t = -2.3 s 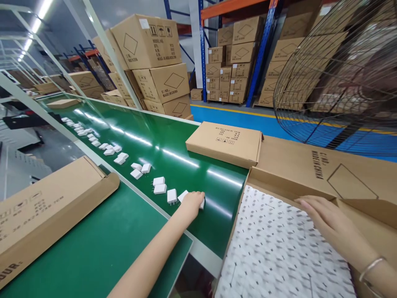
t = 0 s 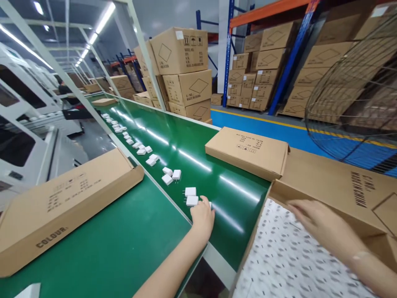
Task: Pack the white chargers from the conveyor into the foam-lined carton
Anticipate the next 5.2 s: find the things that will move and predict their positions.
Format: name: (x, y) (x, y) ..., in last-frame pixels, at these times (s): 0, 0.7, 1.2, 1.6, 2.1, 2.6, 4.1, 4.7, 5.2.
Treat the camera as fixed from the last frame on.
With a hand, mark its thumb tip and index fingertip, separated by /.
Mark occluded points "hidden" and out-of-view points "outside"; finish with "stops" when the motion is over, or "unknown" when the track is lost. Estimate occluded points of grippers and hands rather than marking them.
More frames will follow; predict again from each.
stack of white chargers: (208, 206) (177, 196) (210, 189) (214, 197) (202, 202) (291, 240) (321, 221) (283, 194) (277, 202)
stack of three white chargers: (171, 175) (171, 175) (171, 175) (171, 175) (171, 175) (183, 189) (223, 195) (205, 200) (205, 208)
left hand: (212, 210)/(203, 198) (215, 223)/(218, 215) (198, 216)/(200, 200) (206, 207)/(210, 186) (200, 204)/(204, 206) (177, 195)/(185, 190) (215, 203)/(216, 194) (200, 211)/(206, 203) (195, 200)/(203, 194)
right hand: (289, 210)/(284, 210) (190, 199)/(189, 195) (215, 195)/(214, 188) (217, 205)/(214, 192) (208, 205)/(207, 199) (300, 216)/(274, 219) (318, 208)/(290, 213) (274, 194)/(272, 191) (253, 196)/(251, 189)

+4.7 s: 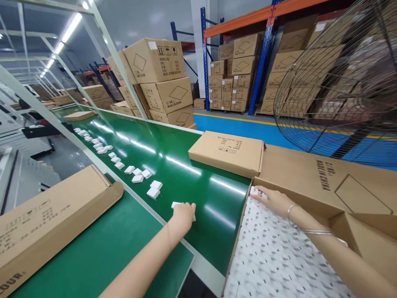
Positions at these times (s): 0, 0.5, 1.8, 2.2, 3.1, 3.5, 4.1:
stack of white chargers: (257, 193) (245, 205) (245, 205) (245, 205) hidden hidden hidden
stack of three white chargers: (185, 211) (189, 218) (209, 226) (275, 241) hidden hidden hidden
pair of white chargers: (154, 190) (154, 190) (161, 196) (165, 193) (175, 200) (172, 205) hidden
white charger: (146, 174) (146, 174) (146, 174) (146, 174) (146, 174) (146, 174) (139, 193)
left hand: (185, 221)/(192, 211) (180, 211)/(188, 203) (166, 201)/(160, 199) (158, 199)/(161, 190) (177, 209)/(176, 193) (181, 213)/(179, 199) unknown
right hand: (254, 193)/(254, 189) (234, 198)/(232, 191) (206, 220)/(203, 214) (277, 221)/(258, 222) (284, 208)/(282, 207) (185, 192)/(185, 188) (164, 190)/(166, 187)

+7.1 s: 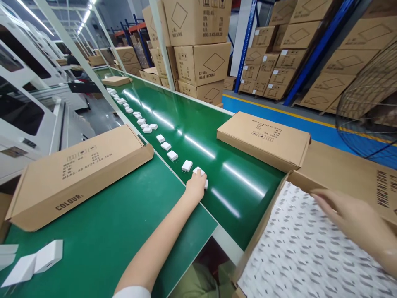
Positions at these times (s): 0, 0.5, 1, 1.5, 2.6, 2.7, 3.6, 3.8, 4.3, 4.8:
stack of white chargers: (201, 176) (203, 174) (200, 172) (197, 169) (222, 184) (227, 187) (317, 241) (308, 206) (301, 182) (292, 179)
pair of white chargers: hidden hidden (175, 154) (175, 154) (175, 154) (175, 154) (175, 154) (175, 154) (175, 154) (184, 167)
left hand: (199, 186)/(206, 179) (193, 165)/(188, 160) unknown
right hand: (299, 193)/(296, 192) (202, 175)/(206, 174) (169, 160)/(173, 158) (198, 159)/(200, 149) (214, 187)/(215, 180) unknown

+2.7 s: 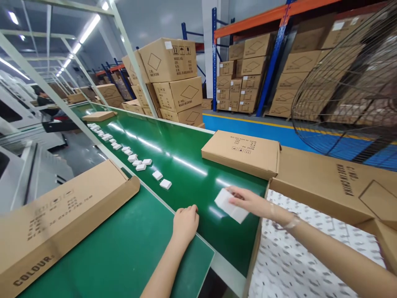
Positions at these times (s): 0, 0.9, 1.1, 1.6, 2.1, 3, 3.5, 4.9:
stack of white chargers: (218, 208) (302, 249) (288, 214) (281, 189) (275, 187) hidden hidden hidden
pair of white chargers: (162, 180) (162, 180) (162, 180) (162, 180) (175, 193) (187, 191) (257, 236) hidden
left hand: (193, 213)/(197, 213) (197, 211)/(197, 210) (197, 211)/(198, 211) (196, 211)/(198, 212) (179, 202)/(186, 193) (187, 191)/(190, 185) (256, 241)/(262, 221) (166, 201)/(171, 198)

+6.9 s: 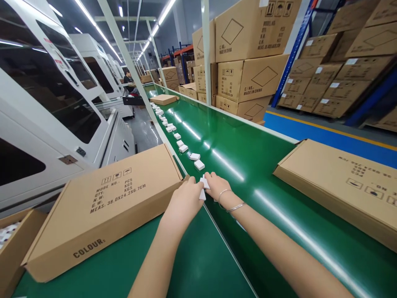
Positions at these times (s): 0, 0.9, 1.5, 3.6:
stack of white chargers: (203, 188) (238, 204) (242, 232) hidden
left hand: (198, 198)/(202, 194) (229, 216)/(236, 206) (240, 236)/(235, 221) outside
right hand: (206, 188)/(205, 180) (271, 222)/(263, 212) (222, 197)/(220, 188) unknown

